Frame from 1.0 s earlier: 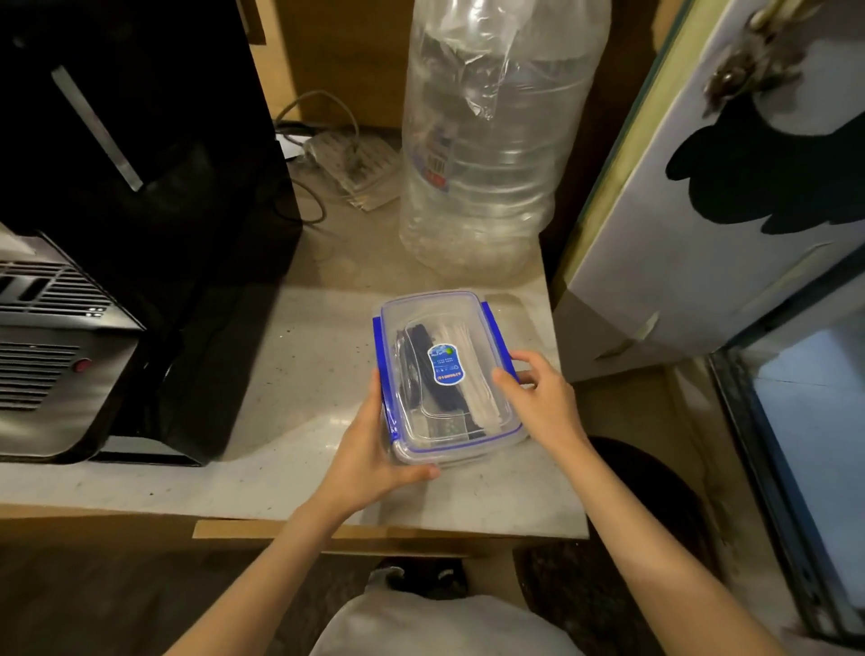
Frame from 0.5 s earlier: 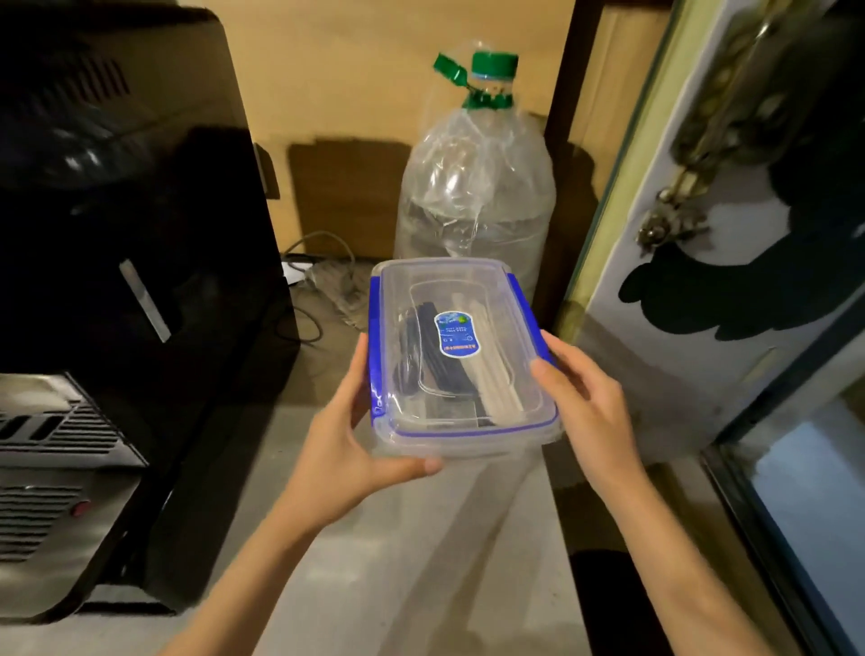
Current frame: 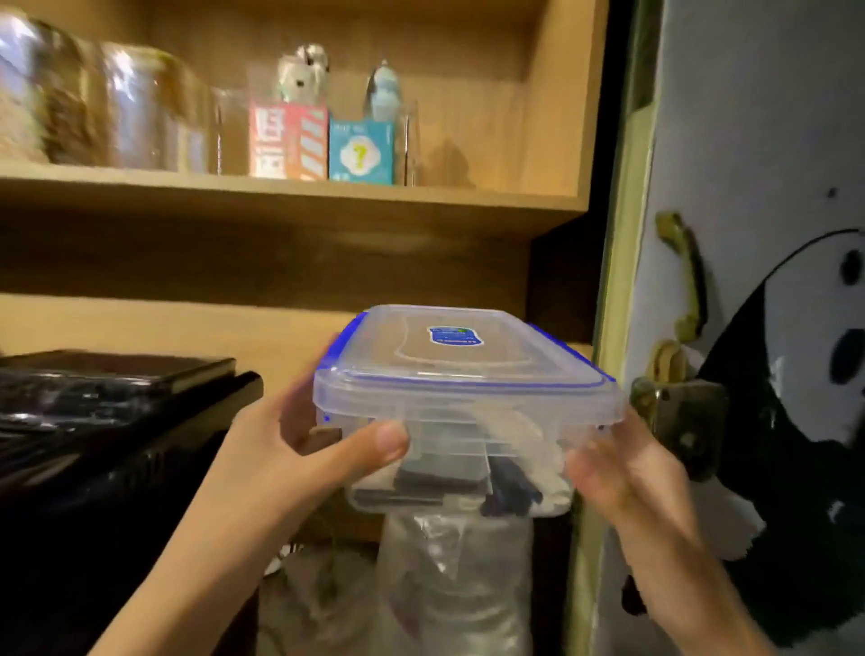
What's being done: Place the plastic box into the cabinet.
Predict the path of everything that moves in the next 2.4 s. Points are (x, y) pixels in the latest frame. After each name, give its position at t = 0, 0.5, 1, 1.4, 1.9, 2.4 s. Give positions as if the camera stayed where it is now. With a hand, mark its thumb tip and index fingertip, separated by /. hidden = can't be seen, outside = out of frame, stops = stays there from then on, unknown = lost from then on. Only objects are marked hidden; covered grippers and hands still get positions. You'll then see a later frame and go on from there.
clear plastic box with blue clips: (464, 406) (491, 73) (518, 77) (519, 134) (509, 157) (506, 162)
left hand: (409, 500)/(410, 359) (452, 3)/(450, 56) (487, 14)/(460, 53) (504, 97)/(482, 131) (481, 133)/(465, 174) (483, 154)/(463, 177)
right hand: (563, 484)/(551, 363) (568, 32)/(548, 50) (578, 38)/(568, 48) (562, 115)/(551, 125) (539, 150)/(545, 160) (541, 156)/(559, 158)

